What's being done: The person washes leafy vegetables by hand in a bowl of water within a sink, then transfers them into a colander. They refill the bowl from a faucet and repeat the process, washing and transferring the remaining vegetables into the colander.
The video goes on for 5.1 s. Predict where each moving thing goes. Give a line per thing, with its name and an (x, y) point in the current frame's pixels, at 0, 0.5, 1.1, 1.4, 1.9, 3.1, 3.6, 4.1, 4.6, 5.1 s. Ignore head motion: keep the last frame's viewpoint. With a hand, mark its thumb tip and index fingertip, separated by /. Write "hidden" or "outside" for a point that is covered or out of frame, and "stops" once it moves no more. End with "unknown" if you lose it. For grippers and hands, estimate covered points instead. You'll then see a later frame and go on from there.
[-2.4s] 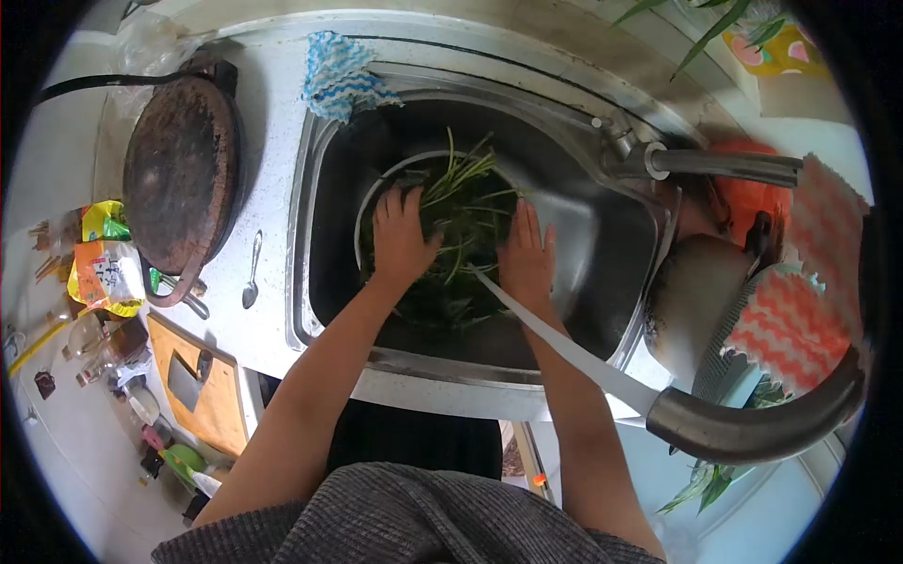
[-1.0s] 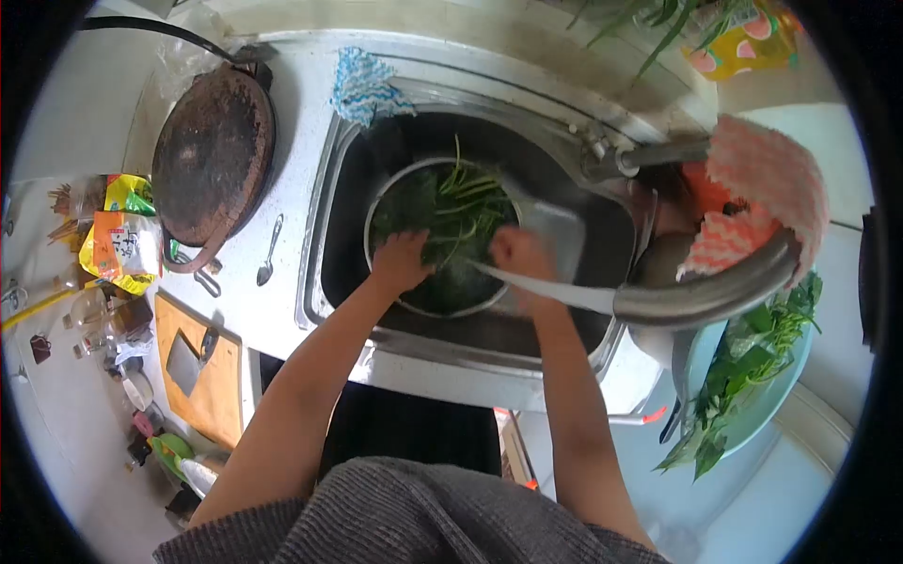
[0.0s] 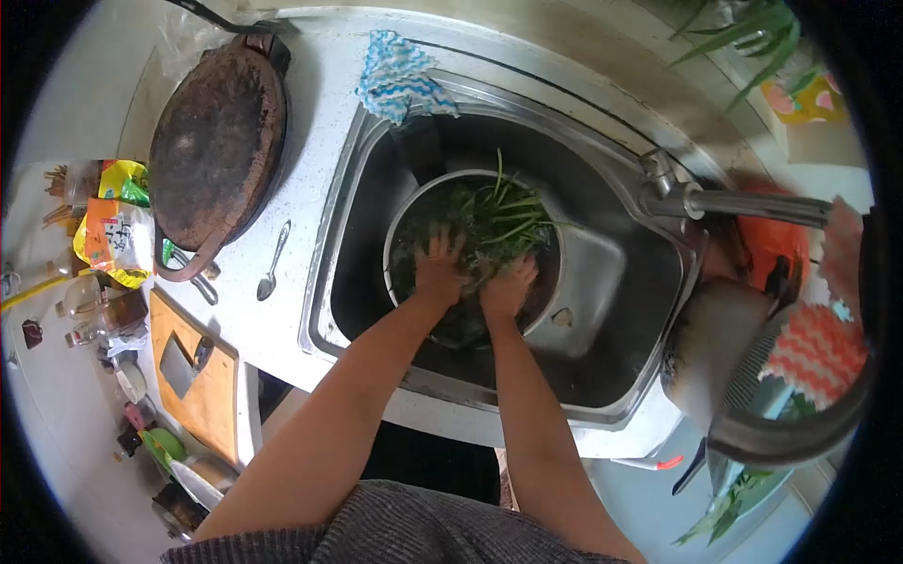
bunch of leafy green vegetables: (477, 243) (488, 259) (479, 253) (480, 253) (476, 260) (484, 264) (479, 252) (489, 250) (473, 284) (482, 264)
left hand: (473, 267)/(459, 230) (462, 265)/(436, 244) (457, 254)/(442, 231) (460, 270)/(432, 228) (469, 258)/(456, 230) (450, 261)/(451, 245) (489, 231)/(460, 205) (488, 287)/(493, 246) (462, 286)/(469, 254) (476, 276)/(486, 249)
right hand: (486, 267)/(515, 252) (513, 276)/(522, 265) (495, 254)/(523, 241) (500, 267)/(538, 246) (494, 266)/(505, 248) (515, 326)/(516, 325) (504, 245)/(535, 252) (491, 283)/(512, 239) (506, 266)/(497, 238) (506, 252)/(503, 238)

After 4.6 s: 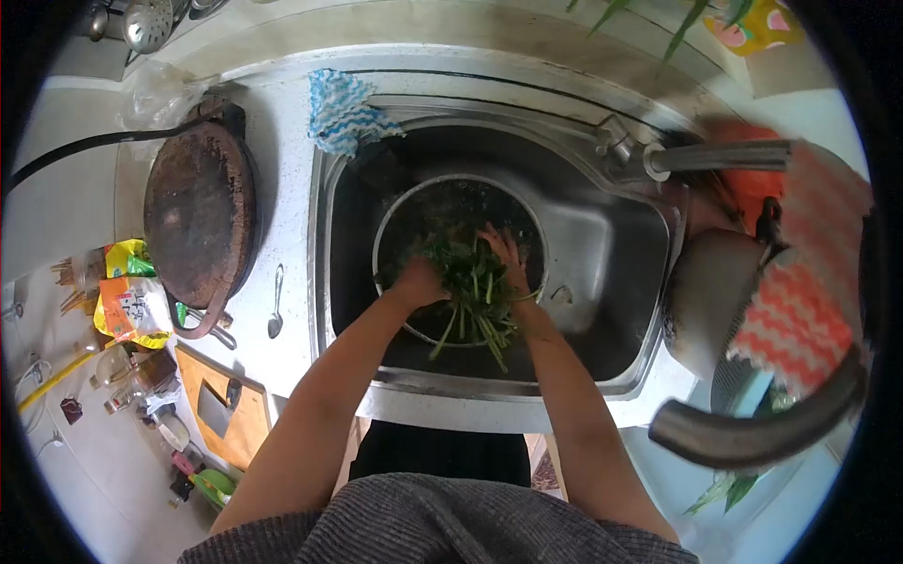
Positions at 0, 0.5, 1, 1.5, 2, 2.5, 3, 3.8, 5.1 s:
bunch of leafy green vegetables: (466, 282) (465, 264) (420, 383) (410, 521) (420, 532) (398, 474) (334, 482) (405, 463) (319, 462)
left hand: (454, 287)/(455, 255) (463, 276)/(468, 248) (406, 365)/(426, 304) (279, 499)/(424, 429) outside/(549, 427) (387, 538)/(295, 314) (360, 457)/(336, 303) (346, 400)/(351, 291) (245, 528)/(231, 352)
right hand: (496, 257)/(480, 233) (483, 249)/(481, 235) (415, 427)/(494, 367) outside outside (266, 497)/(432, 429) (338, 545)/(435, 512) (263, 553)/outside (527, 304)/(531, 288)

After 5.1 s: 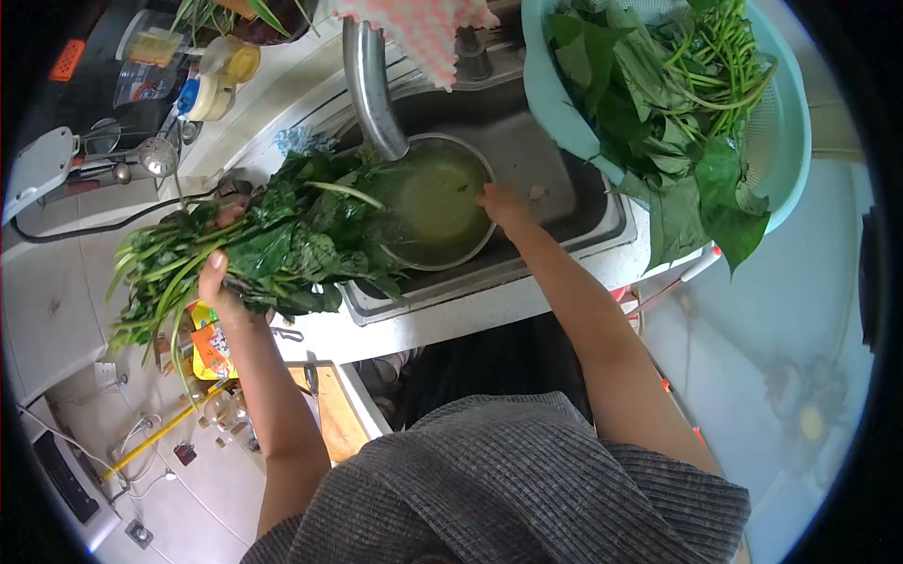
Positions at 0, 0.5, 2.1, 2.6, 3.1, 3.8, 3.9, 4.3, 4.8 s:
bunch of leafy green vegetables: (261, 251) (261, 238) (239, 254) (250, 272) (262, 290) (179, 254) (179, 241) (197, 247) (234, 243)
right hand: (479, 201)/(484, 190) (459, 163)/(462, 155) (202, 204)/(203, 182) unknown

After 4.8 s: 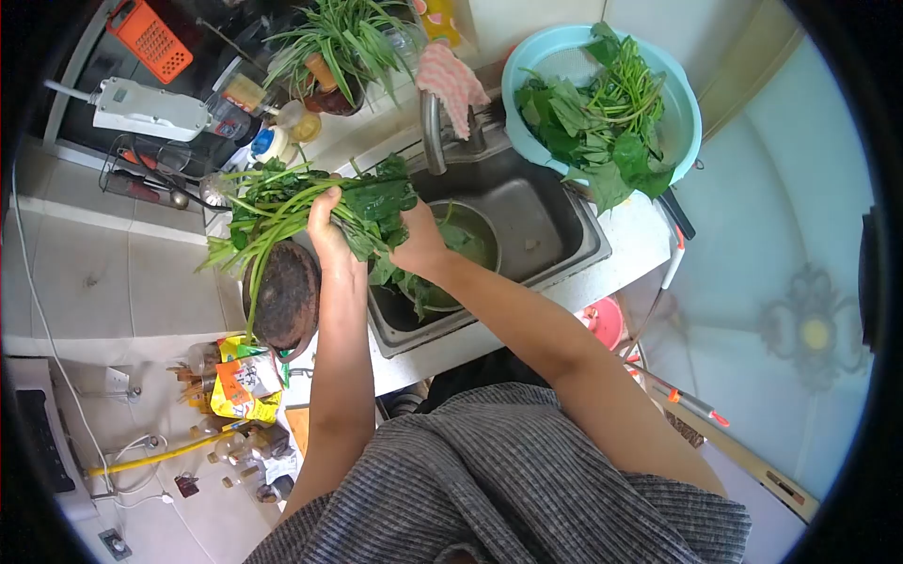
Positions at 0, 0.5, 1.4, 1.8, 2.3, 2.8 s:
bunch of leafy green vegetables: (336, 211) (336, 213) (343, 222) (338, 226) (332, 231) (331, 234)
left hand: (330, 191)/(336, 176) (332, 188)/(337, 174) (313, 204)/(332, 184) (301, 209)/(324, 189) (289, 219)/(314, 196) (291, 214)/(316, 193)
right hand: (369, 230)/(365, 202) (387, 256)/(404, 168) (397, 244)/(395, 219) (397, 238)/(389, 219) (393, 245)/(390, 222) (387, 255)/(384, 229)

